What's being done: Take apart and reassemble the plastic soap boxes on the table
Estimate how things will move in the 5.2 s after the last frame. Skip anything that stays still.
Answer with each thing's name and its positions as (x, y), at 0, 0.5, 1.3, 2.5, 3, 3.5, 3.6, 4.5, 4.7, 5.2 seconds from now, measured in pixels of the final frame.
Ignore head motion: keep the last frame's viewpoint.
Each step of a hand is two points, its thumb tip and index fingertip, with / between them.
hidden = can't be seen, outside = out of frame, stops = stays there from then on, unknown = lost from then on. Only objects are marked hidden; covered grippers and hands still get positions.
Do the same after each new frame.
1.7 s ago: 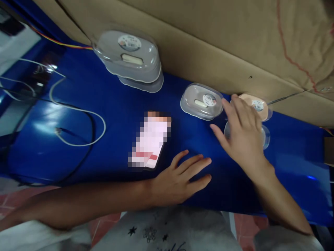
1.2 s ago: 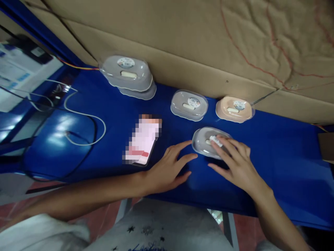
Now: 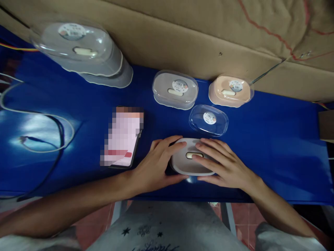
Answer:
clear soap box lid with sticker: (209, 120) (209, 120) (209, 120) (209, 120) (209, 120) (209, 120) (209, 120) (209, 120) (205, 121) (185, 144)
gray slotted soap tray: (194, 157) (193, 158) (200, 146) (197, 141) (193, 153) (191, 158) (191, 156) (191, 160) (191, 161) (187, 150)
cream soap box base: hidden hidden (189, 165) (191, 178) (187, 169) hidden hidden hidden hidden hidden
left hand: (186, 176)/(186, 144) (187, 183)/(185, 144) (177, 169)/(188, 153) (183, 193)/(194, 187) (182, 178)/(192, 181) (179, 167)/(186, 161) (178, 166)/(186, 160) (178, 171)/(185, 167) (177, 170)/(188, 165) (174, 160)/(181, 144)
right hand: (200, 180)/(193, 157) (201, 181)/(193, 160) (208, 167)/(202, 150) (202, 166)/(199, 157) (205, 173)/(198, 170) (199, 182)/(187, 178) (199, 180)/(188, 178) (214, 138)/(220, 117) (208, 142)/(213, 122) (203, 167)/(202, 147)

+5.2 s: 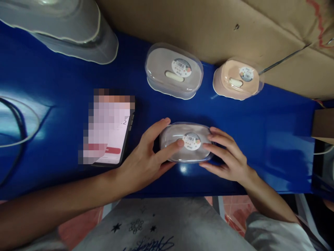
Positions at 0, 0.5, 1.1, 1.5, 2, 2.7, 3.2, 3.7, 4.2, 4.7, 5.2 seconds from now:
clear soap box lid with sticker: (188, 142) (187, 146) (189, 147) (191, 148) (190, 151) (196, 157) (208, 119) (224, 72) stops
gray slotted soap tray: (188, 147) (187, 147) (189, 150) (190, 153) (189, 160) (195, 170) (206, 124) (221, 78) stops
clear soap box lid with sticker: (240, 77) (240, 77) (240, 77) (240, 77) (240, 77) (240, 77) (240, 77) (240, 77) (244, 94) (191, 171) (202, 140)
peach slotted soap tray: (236, 82) (236, 82) (236, 82) (236, 82) (236, 82) (236, 82) (236, 82) (236, 82) (241, 96) (188, 164) (186, 154)
left hand: (171, 155)/(182, 141) (170, 156)/(181, 133) (174, 160)/(184, 132) (182, 169)/(186, 128) (183, 174)/(182, 131) (173, 169)/(190, 147) (177, 166)/(189, 147) (176, 166)/(192, 154) (177, 168)/(191, 156) (180, 193)/(181, 170) (175, 166)/(184, 143)
right hand: (202, 164)/(205, 145) (202, 165)/(197, 153) (202, 164)/(199, 148) (204, 167)/(204, 137) (201, 178)/(213, 140) (205, 174)/(218, 147) (212, 143)/(215, 135) (236, 108)/(252, 80) (235, 113)/(260, 83) (197, 185)/(201, 159) (203, 161)/(209, 129)

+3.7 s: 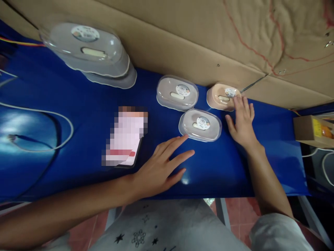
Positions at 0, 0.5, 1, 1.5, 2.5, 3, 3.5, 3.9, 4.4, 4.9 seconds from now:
clear soap box lid with sticker: (225, 96) (231, 106) (194, 162) (201, 141) (206, 118) stops
peach slotted soap tray: (224, 98) (229, 108) (192, 160) (189, 155) (191, 158) (200, 144) (196, 142) (195, 141) (195, 142) (197, 159)
cream soap box base: hidden hidden hidden hidden hidden (190, 164) (188, 174) (189, 175) (187, 174) hidden
left hand: (181, 166)/(194, 153) (182, 168)/(193, 157) (187, 187)/(188, 159) (180, 168)/(187, 145) (190, 181)/(188, 142) (179, 166)/(188, 163) (184, 190)/(182, 193) (181, 170)/(188, 159) (185, 190)/(197, 187) (181, 171)/(198, 171)
right hand: (227, 118)/(234, 97) (226, 122)/(241, 99) (200, 181)/(201, 153) (204, 161)/(206, 133) (198, 178)/(191, 156) (206, 163)/(201, 144) (200, 161)/(197, 141) (194, 199)/(192, 178) (199, 165)/(194, 157) (201, 182)/(200, 182)

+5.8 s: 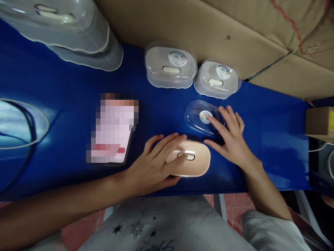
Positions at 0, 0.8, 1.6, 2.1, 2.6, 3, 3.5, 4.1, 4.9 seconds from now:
clear soap box lid with sticker: (205, 118) (188, 144) (187, 145) (188, 149) (188, 147) (188, 148) (187, 148) (187, 145) (193, 132)
peach slotted soap tray: (188, 158) (187, 148) (186, 148) (188, 150) (187, 148) (188, 149) (187, 149) (186, 146) (192, 135)
left hand: (180, 170)/(186, 157) (176, 158)/(187, 144) (176, 159)/(186, 143) (174, 159)/(185, 142) (175, 159)/(183, 140) (176, 158)/(185, 139) (178, 161)/(184, 136) (180, 161)/(185, 131) (182, 150)/(187, 125)
right hand: (206, 139)/(208, 117) (204, 164)/(197, 158) (197, 168)/(193, 161) (195, 170)/(193, 149) (196, 170)/(191, 148) (200, 165)/(193, 147) (198, 166)/(191, 148) (195, 164)/(190, 144) (198, 152)/(201, 123)

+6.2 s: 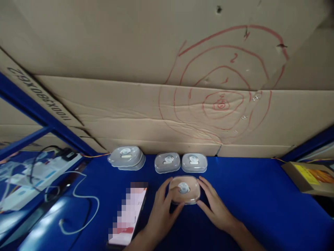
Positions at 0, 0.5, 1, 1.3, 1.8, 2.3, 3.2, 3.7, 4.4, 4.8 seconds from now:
clear soap box lid with sticker: (184, 189) (183, 189) (183, 193) (185, 193) (185, 195) (188, 196) (192, 202) (193, 198) (194, 198) (197, 188)
peach slotted soap tray: (184, 191) (183, 191) (183, 195) (185, 195) (185, 197) (188, 198) (192, 206) (193, 204) (194, 202) (197, 192)
left hand: (177, 201)/(179, 190) (176, 203)/(181, 188) (183, 205)/(184, 194) (186, 209)/(185, 192) (174, 205)/(178, 188) (179, 206)/(178, 184) (187, 223)/(185, 184) (186, 224)/(184, 182) (184, 213)/(184, 188) (196, 242)/(196, 240)
right hand: (198, 203)/(198, 181) (197, 204)/(196, 181) (198, 201)/(194, 183) (206, 188)/(202, 173) (204, 194)/(199, 178) (193, 214)/(190, 189) (196, 226)/(192, 192) (199, 213)/(196, 188) (198, 216)/(196, 186) (200, 206)/(201, 179)

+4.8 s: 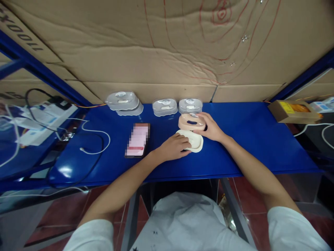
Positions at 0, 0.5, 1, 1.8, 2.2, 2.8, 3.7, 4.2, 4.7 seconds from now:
clear soap box lid with sticker: (192, 119) (188, 122) (192, 120) (191, 120) (191, 120) (191, 120) (194, 120) (185, 136) (194, 125)
peach slotted soap tray: (192, 123) (187, 126) (195, 137) (188, 136) (189, 135) (186, 144) (186, 142) (186, 138) (194, 127)
cream soap box base: (190, 141) (191, 150) (191, 160) (187, 160) (191, 160) hidden hidden hidden hidden
left hand: (191, 151)/(191, 151) (195, 154)/(194, 149) (190, 160)/(194, 147) (182, 141)/(183, 128) (190, 172)/(200, 136) (182, 156)/(191, 134) (181, 154)/(189, 127) (182, 148)/(188, 126) (172, 116)/(170, 101)
right hand: (194, 132)/(195, 115) (194, 130)/(192, 117) (197, 128)/(195, 117) (185, 162)/(183, 154) (192, 145)/(186, 131) (192, 153)/(183, 143) (194, 128)/(194, 116) (189, 147)/(183, 130) (196, 136)/(194, 120)

